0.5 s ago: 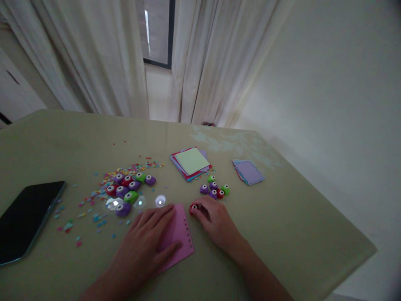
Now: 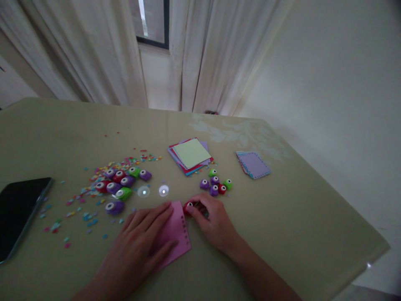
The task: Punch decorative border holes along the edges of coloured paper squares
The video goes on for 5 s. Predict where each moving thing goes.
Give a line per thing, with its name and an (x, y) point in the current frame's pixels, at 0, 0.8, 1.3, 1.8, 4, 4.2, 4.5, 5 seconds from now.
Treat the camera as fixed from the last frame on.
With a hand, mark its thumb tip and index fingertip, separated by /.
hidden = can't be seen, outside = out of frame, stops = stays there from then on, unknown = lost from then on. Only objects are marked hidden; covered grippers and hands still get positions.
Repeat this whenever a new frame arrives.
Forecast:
pink paper square: (172, 235) (169, 235) (168, 236) (168, 236) (150, 276) (150, 276) (160, 269) (151, 278)
red craft punch: (189, 207) (184, 209) (183, 213) (183, 213) hidden hidden (194, 200) (205, 190)
left hand: (172, 238)/(174, 210) (173, 242)/(178, 210) (174, 244)/(177, 211) (174, 243)/(177, 209) (220, 200)/(227, 193) (199, 203)/(207, 190) (170, 239)/(174, 209) (171, 247)/(178, 218)
right hand: (187, 207)/(187, 207) (183, 212)/(181, 206) stops

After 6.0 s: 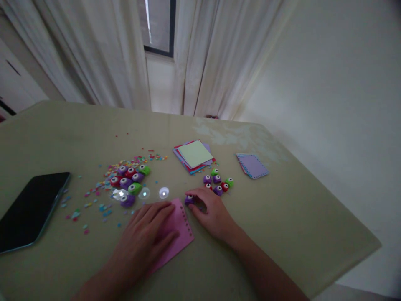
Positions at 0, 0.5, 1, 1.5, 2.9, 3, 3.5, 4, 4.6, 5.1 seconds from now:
left hand: (173, 228)/(175, 208) (174, 228)/(175, 208) (174, 228)/(175, 208) (174, 229)/(175, 208) (175, 229)/(181, 210) (172, 225)/(180, 208) (176, 227)/(177, 205) (176, 226)/(177, 205) (210, 181)/(213, 175) (213, 180)/(219, 181)
right hand: (191, 205)/(185, 196) (188, 210)/(182, 198) (188, 208)/(181, 198) (187, 209)/(182, 197) (188, 205)/(185, 195) (187, 200)/(188, 194) (185, 198)/(187, 200) (184, 197)/(188, 198) (187, 192)/(187, 196) (173, 174)/(170, 167)

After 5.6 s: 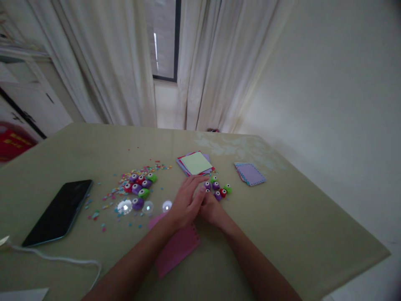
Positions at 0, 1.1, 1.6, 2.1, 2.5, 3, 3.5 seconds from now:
pink paper square: (175, 244) (173, 236) stops
green craft punch: (152, 178) (168, 181) (192, 200) (188, 205) (188, 205) (187, 206) (184, 207)
left hand: (201, 187)/(208, 181) (173, 233)/(175, 209) (171, 234)/(172, 211) (170, 235)/(174, 212) stops
right hand: (186, 196)/(190, 197) (165, 183)/(163, 181) (196, 205)/(190, 200) (190, 210)/(188, 201) (190, 210)/(189, 201) (189, 212)/(188, 203) (187, 211)/(182, 205)

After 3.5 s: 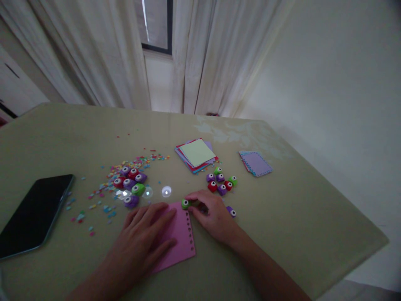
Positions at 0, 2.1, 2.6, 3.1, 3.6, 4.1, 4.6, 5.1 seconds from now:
pink paper square: (175, 236) (171, 254) (166, 252) (176, 247) (171, 227) (164, 218) stops
green craft punch: (185, 204) hidden hidden (208, 191) stops
green craft punch: (138, 190) (138, 190) (138, 190) (137, 192) (194, 199) (192, 213) (187, 215) (187, 217)
left hand: (170, 234)/(176, 211) (199, 181)/(204, 177) (174, 232)/(174, 215) (183, 266)/(194, 227) (175, 236)/(178, 204) (172, 237)/(176, 203) (171, 233)/(173, 204) (171, 232)/(173, 203)

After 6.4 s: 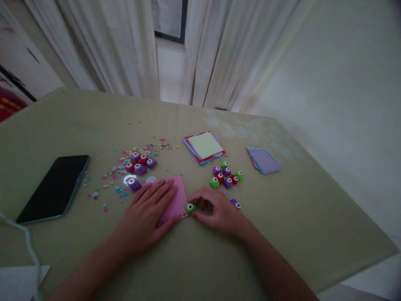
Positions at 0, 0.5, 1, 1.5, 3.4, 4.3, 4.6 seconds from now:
pink paper square: (170, 201) (170, 201) (169, 202) (169, 202) (163, 205) (174, 223) (170, 208)
green craft punch: (190, 207) (189, 208) (188, 211) (188, 210) hidden (223, 197) (223, 197)
purple craft punch: (135, 185) (135, 185) (135, 185) (135, 185) (135, 185) (138, 184) (191, 184)
left hand: (176, 216)/(178, 187) (177, 217)/(179, 187) (178, 216)/(179, 186) (177, 217)/(179, 186) (202, 187)/(211, 178) (181, 236)/(183, 212) (178, 224)/(182, 193)

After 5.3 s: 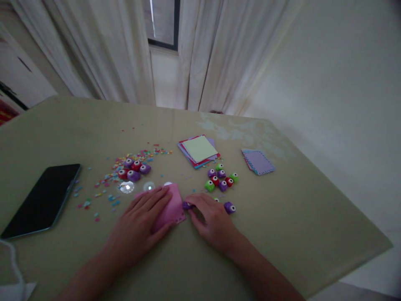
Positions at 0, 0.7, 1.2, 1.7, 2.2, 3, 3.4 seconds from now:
purple craft punch: (186, 206) (186, 208) (182, 209) (180, 210) stops
left hand: (172, 222)/(173, 194) (172, 221)/(171, 193) (173, 222)/(172, 191) (173, 223)/(173, 192) (171, 215)/(173, 188) (173, 197)/(177, 187) (174, 198)/(178, 187)
right hand: (191, 211)/(181, 204) (190, 213)/(181, 206) (188, 214)/(179, 205) (187, 214)/(176, 207) (186, 204)/(186, 200) (175, 210)/(182, 206) (174, 210)/(181, 206)

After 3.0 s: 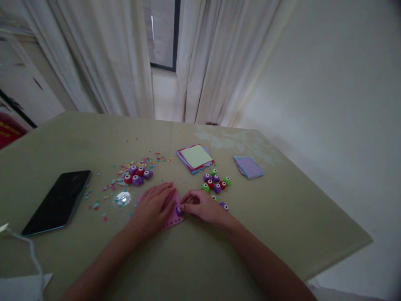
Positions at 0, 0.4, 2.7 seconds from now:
pink paper square: (165, 210) (165, 209) (156, 212)
left hand: (173, 198)/(177, 190) (174, 199)/(177, 190) (201, 197)/(205, 182)

